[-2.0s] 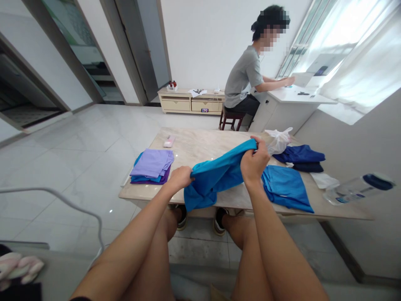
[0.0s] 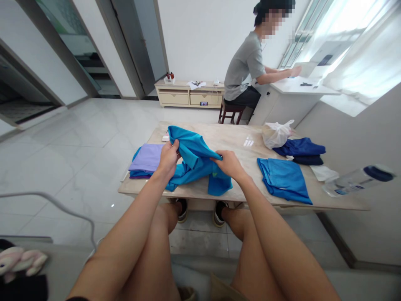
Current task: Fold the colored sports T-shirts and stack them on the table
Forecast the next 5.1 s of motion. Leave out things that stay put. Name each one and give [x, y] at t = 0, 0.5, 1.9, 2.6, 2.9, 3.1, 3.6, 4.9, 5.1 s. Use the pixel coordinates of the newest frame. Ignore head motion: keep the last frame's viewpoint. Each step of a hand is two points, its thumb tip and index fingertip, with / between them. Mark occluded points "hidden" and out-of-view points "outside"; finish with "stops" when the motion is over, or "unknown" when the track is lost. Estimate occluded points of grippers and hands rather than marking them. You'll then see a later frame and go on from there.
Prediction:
turquoise sports T-shirt with white print: [197, 162] [199, 167] [203, 171] [203, 170] [201, 169] [200, 169] [202, 168] [193, 172] [198, 170]
left hand: [180, 136]/[181, 141] [175, 152]/[173, 144] [193, 155]/[188, 152] [192, 157]/[187, 155] [185, 149]/[184, 150] [182, 147]/[181, 149] [189, 153]/[182, 158] [187, 141]/[184, 143] [186, 144]/[182, 147]
right hand: [212, 158]/[211, 159] [226, 152]/[218, 147] [225, 158]/[224, 156] [226, 157]/[221, 156] [214, 162]/[216, 162] [215, 171]/[221, 171] [229, 149]/[226, 150] [208, 165]/[210, 169] [218, 154]/[217, 161]

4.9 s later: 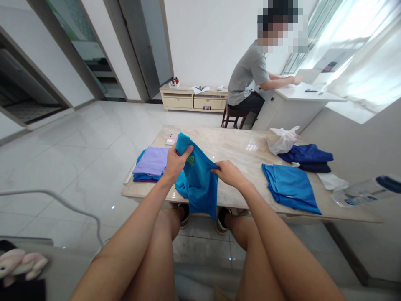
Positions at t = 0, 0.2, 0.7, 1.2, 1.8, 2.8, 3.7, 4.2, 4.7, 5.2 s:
turquoise sports T-shirt with white print: [198, 177] [203, 175] [214, 174] [229, 203] [228, 211] [210, 177] [212, 184] [204, 201] [142, 290] [202, 184]
left hand: [193, 146]/[189, 148] [192, 148]/[188, 151] [199, 175]/[191, 159] [161, 193]/[148, 183] [121, 195]/[123, 190] [188, 173]/[185, 162] [212, 168]/[213, 179] [220, 179]/[214, 180] unknown
right hand: [212, 170]/[215, 174] [223, 159]/[222, 166] [259, 137]/[250, 142] [328, 134]/[312, 131] [359, 150]/[334, 151] [233, 169]/[234, 160] [231, 174]/[230, 174] [232, 195]/[233, 171] [188, 246]/[182, 240] [291, 178]/[291, 151]

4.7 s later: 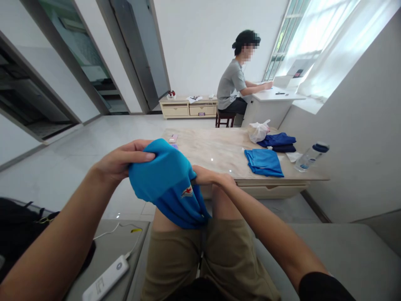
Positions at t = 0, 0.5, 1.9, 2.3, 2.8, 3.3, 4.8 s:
turquoise sports T-shirt with white print: [169, 182] [193, 143] [200, 166] [206, 152] [210, 163] [209, 153] [210, 159]
left hand: [158, 146]/[162, 153] [159, 141]/[154, 134] [150, 152]/[149, 159] [163, 133]/[161, 135] [196, 163]/[192, 157] [196, 153]/[195, 147] [194, 158]/[194, 153]
right hand: [189, 183]/[186, 181] [239, 138]/[237, 124] [252, 155]/[251, 154] [243, 135]/[245, 132] [220, 162]/[224, 156] [219, 153]/[221, 148] [224, 162]/[227, 156]

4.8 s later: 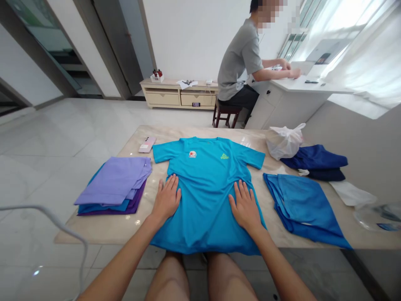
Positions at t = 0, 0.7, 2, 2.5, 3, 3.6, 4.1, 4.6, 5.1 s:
turquoise sports T-shirt with white print: [207, 192] [204, 213] [203, 202] [202, 204] [200, 204] [194, 205] [198, 205] [204, 205] [203, 202]
left hand: [179, 191]/[179, 179] [162, 227]/[166, 216] [162, 224]/[171, 207] [162, 225]/[170, 207] [162, 225]/[171, 208] [162, 225]/[170, 208] [161, 223]/[164, 201] [162, 224]/[168, 206] [159, 186]/[157, 179]
right hand: [230, 198]/[234, 185] [262, 227]/[255, 221] [250, 179]/[253, 180] [262, 187]/[268, 187] [265, 183]/[270, 184] [218, 188]/[217, 181] [223, 195]/[223, 181] [243, 200]/[245, 188] [241, 199]/[242, 188]

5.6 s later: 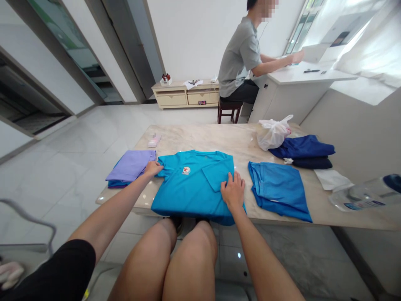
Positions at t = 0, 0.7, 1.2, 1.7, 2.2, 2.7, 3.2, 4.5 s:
turquoise sports T-shirt with white print: [194, 184] [202, 183] [195, 190] [198, 190] [195, 160] [195, 174] stops
left hand: [163, 168]/[160, 167] [190, 179]/[192, 170] [178, 179]/[179, 172] [184, 168]/[179, 167] [176, 133]/[174, 130] [155, 181]/[158, 181] [147, 245]/[155, 246] [128, 242]/[139, 242]
right hand: [225, 182]/[229, 173] [226, 182]/[229, 173] [222, 186]/[224, 179] [220, 169]/[225, 168] [224, 132]/[225, 131] [230, 190]/[226, 190] [179, 254]/[176, 238] [180, 237]/[178, 237]

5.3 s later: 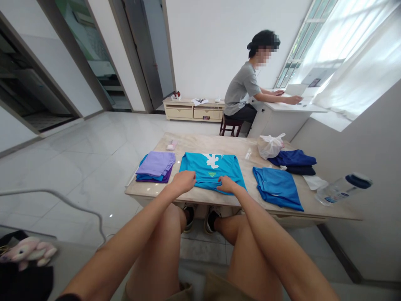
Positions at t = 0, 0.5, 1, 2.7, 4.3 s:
turquoise sports T-shirt with white print: [211, 171] [212, 172] [212, 173] [211, 173] [206, 180]
left hand: [193, 182]/[194, 183] [191, 190]/[193, 176] [181, 190]/[184, 190] [202, 185]/[202, 184] [214, 185]/[213, 185]
right hand: [219, 188]/[218, 182] [217, 193]/[214, 185] [218, 192]/[212, 191] [239, 185]/[243, 183] [226, 167]/[227, 165]

